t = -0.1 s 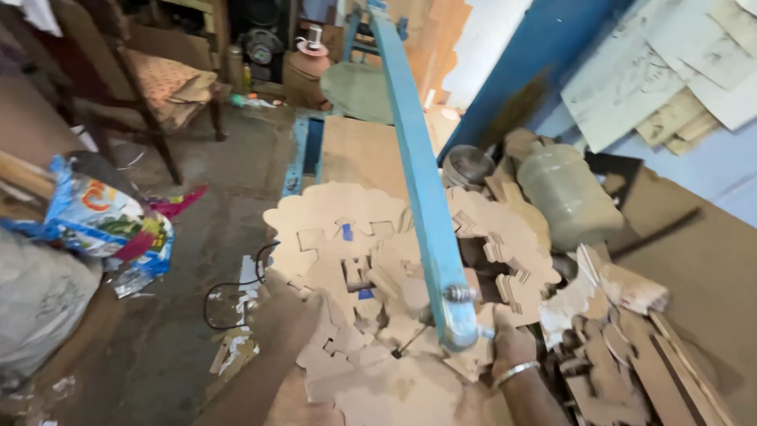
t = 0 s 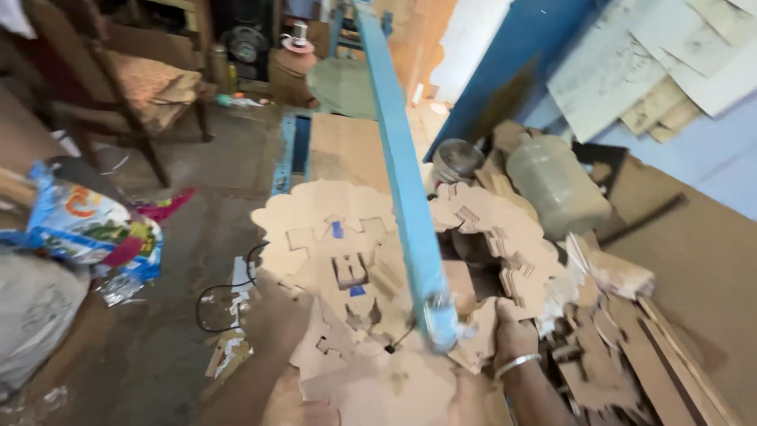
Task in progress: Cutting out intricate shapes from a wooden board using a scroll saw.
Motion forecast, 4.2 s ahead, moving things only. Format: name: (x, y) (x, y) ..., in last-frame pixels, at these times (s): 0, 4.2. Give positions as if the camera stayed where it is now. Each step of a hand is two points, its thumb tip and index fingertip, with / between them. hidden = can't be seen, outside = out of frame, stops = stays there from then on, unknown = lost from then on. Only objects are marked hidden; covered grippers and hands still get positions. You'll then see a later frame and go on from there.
left hand: (312, 292)/(256, 270) (290, 234)/(281, 229)

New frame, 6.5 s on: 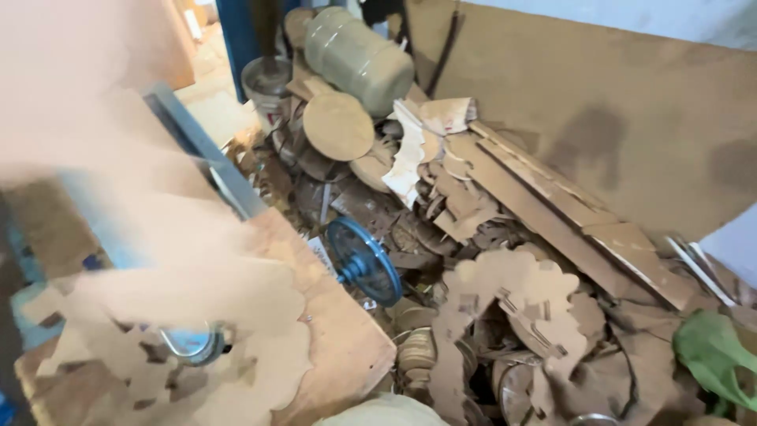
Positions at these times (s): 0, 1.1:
scalloped wooden frame sheet: (89, 130) (546, 248)
stack of scalloped wooden frames: (509, 302) (603, 325)
left hand: (136, 272)/(103, 221) (478, 238)/(460, 192)
right hand: (549, 366)/(570, 371) (601, 383)/(592, 368)

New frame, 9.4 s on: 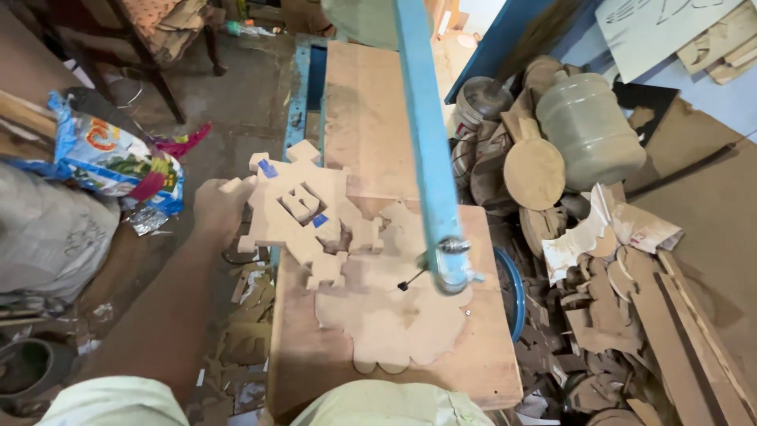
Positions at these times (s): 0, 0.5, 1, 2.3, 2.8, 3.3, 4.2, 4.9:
star-shaped wooden cutout with blue tape: (300, 208) (302, 221) (298, 254) (307, 246) (316, 243) stops
left hand: (254, 183)/(242, 193) (231, 203)/(240, 215) (227, 215)/(237, 226) (355, 308)/(339, 259) (363, 307)/(347, 258) stops

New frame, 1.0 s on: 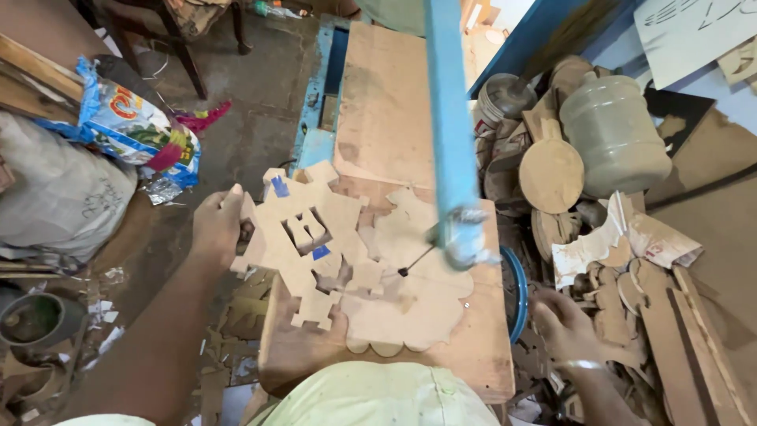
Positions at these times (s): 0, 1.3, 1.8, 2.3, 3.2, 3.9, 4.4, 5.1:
star-shaped wooden cutout with blue tape: (305, 235) (315, 228) (324, 226) stops
left hand: (240, 189)/(248, 202) (358, 295)/(346, 245) (365, 294)/(354, 244) (367, 292)/(356, 243) (368, 290)/(354, 244) (370, 292)/(355, 243) (366, 290)/(353, 242) (365, 287)/(351, 244)
right hand: (539, 307)/(537, 298) (391, 272)/(376, 258) (410, 278)/(394, 278) (399, 271)/(387, 258) (410, 267)/(393, 260) (398, 267)/(390, 259) (406, 265)/(388, 252) (403, 270)/(389, 262)

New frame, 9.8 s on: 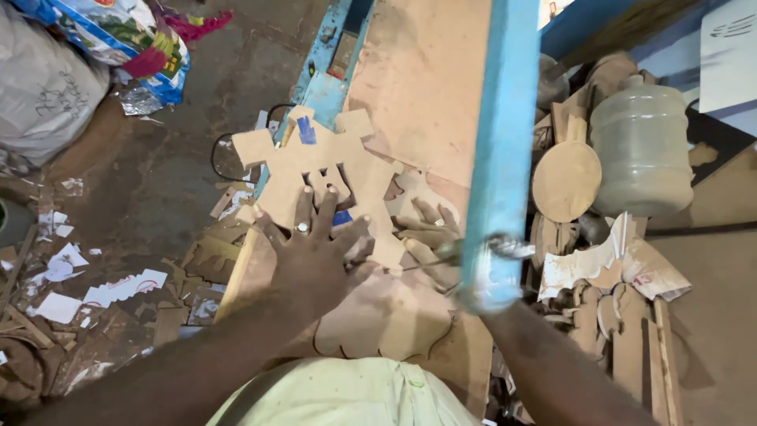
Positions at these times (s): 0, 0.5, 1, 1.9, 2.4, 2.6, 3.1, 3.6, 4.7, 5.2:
star-shaped wooden cutout with blue tape: (326, 187) (323, 187) (323, 187) (326, 183) (325, 182) (326, 182) (325, 183) (325, 182) (325, 179) (349, 168)
left hand: (373, 266)/(366, 215) (376, 265)/(367, 212) (376, 266)/(367, 214) (379, 260)/(369, 210) (377, 259)/(369, 211) (377, 259)/(370, 210) (377, 260)/(368, 210) (379, 258)/(371, 208) (378, 260)/(369, 214) (386, 242)/(380, 207)
right hand: (412, 250)/(399, 239) (408, 244)/(400, 236) (412, 238)/(403, 229) (409, 238)/(400, 229) (409, 240)/(393, 229) (406, 237)/(396, 228) (409, 232)/(398, 226) (408, 231)/(398, 225) (415, 243)/(401, 229) (419, 236)/(412, 219)

